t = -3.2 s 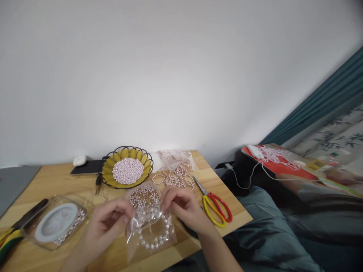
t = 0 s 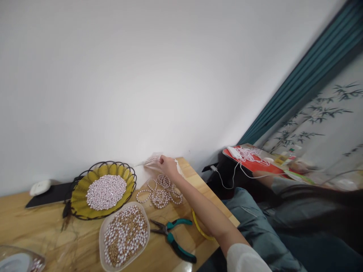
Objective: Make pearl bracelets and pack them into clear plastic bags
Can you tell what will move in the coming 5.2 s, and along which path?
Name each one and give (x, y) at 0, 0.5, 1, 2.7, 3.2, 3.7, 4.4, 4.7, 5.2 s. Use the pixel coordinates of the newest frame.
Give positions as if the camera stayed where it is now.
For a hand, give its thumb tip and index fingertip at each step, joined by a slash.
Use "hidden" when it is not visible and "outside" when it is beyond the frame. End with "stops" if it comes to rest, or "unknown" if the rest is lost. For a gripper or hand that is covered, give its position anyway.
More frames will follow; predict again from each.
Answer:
clear bag containing a pearl bracelet: (154, 162) (153, 162) (158, 162) (164, 148) (165, 163) (161, 165) (152, 168) stops
stack of clear plastic bags: (144, 174) (146, 174) (155, 184) hidden (155, 187) (158, 185) (131, 199) (114, 208) (87, 214)
right hand: (156, 162)/(158, 159) (153, 166)/(154, 168) (165, 156)/(159, 159) (165, 144)/(164, 144) (164, 158)/(166, 156) unknown

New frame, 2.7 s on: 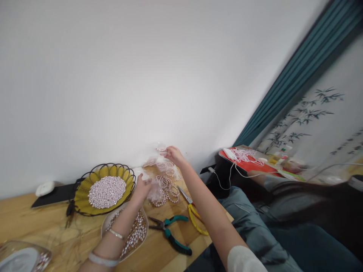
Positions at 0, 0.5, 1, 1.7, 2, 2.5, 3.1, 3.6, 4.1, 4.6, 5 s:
clear bag containing a pearl bracelet: (162, 150) (163, 165) (159, 166) (153, 167) stops
stack of clear plastic bags: hidden (154, 187) (156, 183) (131, 195) (116, 202) (93, 206) (93, 203) (90, 217) (35, 241) (11, 233) (11, 233)
clear plastic bag: hidden hidden hidden hidden hidden hidden hidden (108, 173) (104, 185) (99, 207) (94, 212)
right hand: (162, 147)/(162, 146) (162, 160)/(164, 158) unknown

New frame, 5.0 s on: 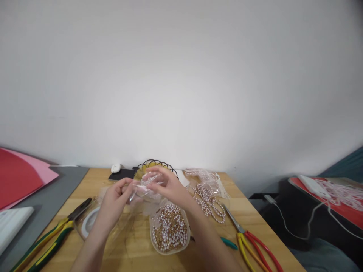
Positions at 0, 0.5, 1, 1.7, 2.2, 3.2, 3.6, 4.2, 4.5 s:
clear plastic bag: (142, 190) (124, 187) (117, 189) stops
clear plastic bag: (153, 198) (153, 190) (154, 184) (154, 195) (166, 209) (173, 214) (172, 215) (169, 224) (172, 223)
pearl bracelet: hidden hidden hidden hidden (224, 212) (224, 212) (224, 212) (178, 220) (177, 212)
left hand: (140, 182)/(138, 186) (119, 178)/(116, 182) (92, 183)/(93, 182) (151, 199)/(151, 199) (163, 214)/(163, 218) (164, 216)/(165, 218) (162, 215)/(163, 219) (165, 217)/(168, 218) (166, 218)/(166, 224)
right hand: (146, 185)/(145, 173) (162, 167)/(162, 172) (163, 170)/(164, 172) (159, 193)/(157, 193) (169, 203)/(167, 197) (235, 194)/(233, 196) (229, 196)/(227, 195) (175, 216)/(182, 212) (173, 202)/(174, 193)

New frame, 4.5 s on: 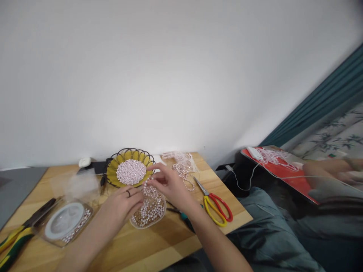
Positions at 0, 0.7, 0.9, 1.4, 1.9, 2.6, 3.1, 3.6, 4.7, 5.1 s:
clear plastic bag: (147, 202) (147, 203) (147, 203) (146, 203) (144, 205) (142, 202) (145, 205) (147, 224) (152, 209) (178, 147)
pearl bracelet: (150, 191) (149, 196) (149, 197) (146, 198) (148, 204) (143, 203) (146, 207) (149, 223) (154, 210) (179, 151)
left hand: (141, 200)/(142, 205) (141, 199)/(143, 206) (140, 199)/(143, 205) (138, 200)/(141, 205) (134, 200)/(138, 203) (133, 194)/(130, 179) (134, 199)/(139, 197) (130, 211)/(140, 206) (144, 211)/(147, 219) (128, 213)/(133, 214)
right hand: (145, 184)/(146, 176) (143, 189)/(142, 188) (143, 190)/(141, 188) (142, 188)/(139, 188) (141, 200)/(136, 198) (145, 190)/(147, 189) (149, 193)/(151, 195) (157, 198)/(153, 204) (156, 200)/(150, 204) (176, 143)/(168, 142)

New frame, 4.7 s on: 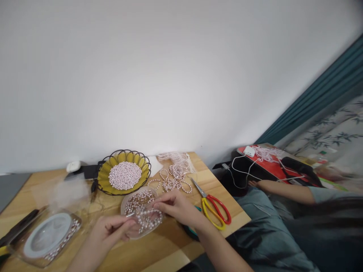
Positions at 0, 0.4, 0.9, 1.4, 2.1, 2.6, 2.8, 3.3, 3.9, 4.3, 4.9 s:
clear plastic bag: (145, 221) (174, 150) (171, 161) stops
pearl bracelet: (148, 221) (175, 153) (174, 160) stops
clear plastic bag: hidden hidden (158, 166) (173, 172) (146, 205) (133, 220) (131, 208) (130, 217) (125, 227) (122, 252) (120, 254)
left hand: (137, 221)/(141, 229) (120, 225)/(126, 225) unknown
right hand: (150, 209)/(145, 212) (172, 145)/(164, 143) (161, 172)/(162, 168) (172, 160)/(173, 162) (150, 203)/(147, 203) (145, 229)/(144, 223) (146, 223)/(144, 223) (141, 219)/(136, 209) (133, 216)/(129, 218) (137, 230)/(139, 236) (123, 243)/(125, 243)

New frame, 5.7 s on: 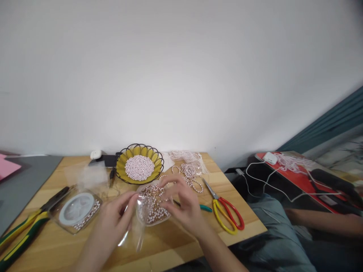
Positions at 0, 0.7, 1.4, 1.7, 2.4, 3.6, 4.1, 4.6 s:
clear plastic bag: (134, 224) (135, 219) (150, 218) (152, 211) (151, 205) (157, 201) (157, 204) (156, 206)
pearl bracelet: hidden hidden hidden (168, 180) (168, 180) (173, 202) (162, 197) (160, 194)
left hand: (140, 198)/(142, 202) (130, 192)/(135, 193) (148, 211)/(148, 216) (146, 211)/(150, 217) (138, 208)/(142, 213) (152, 190)/(154, 193) (151, 200)/(153, 205) (151, 203)/(155, 208)
right hand: (159, 203)/(163, 205) (152, 198)/(152, 209) (153, 206)/(153, 213) (156, 205)/(154, 201) (181, 171)/(178, 174) (168, 191)/(168, 194) (159, 181)/(162, 182) (154, 182)/(153, 181)

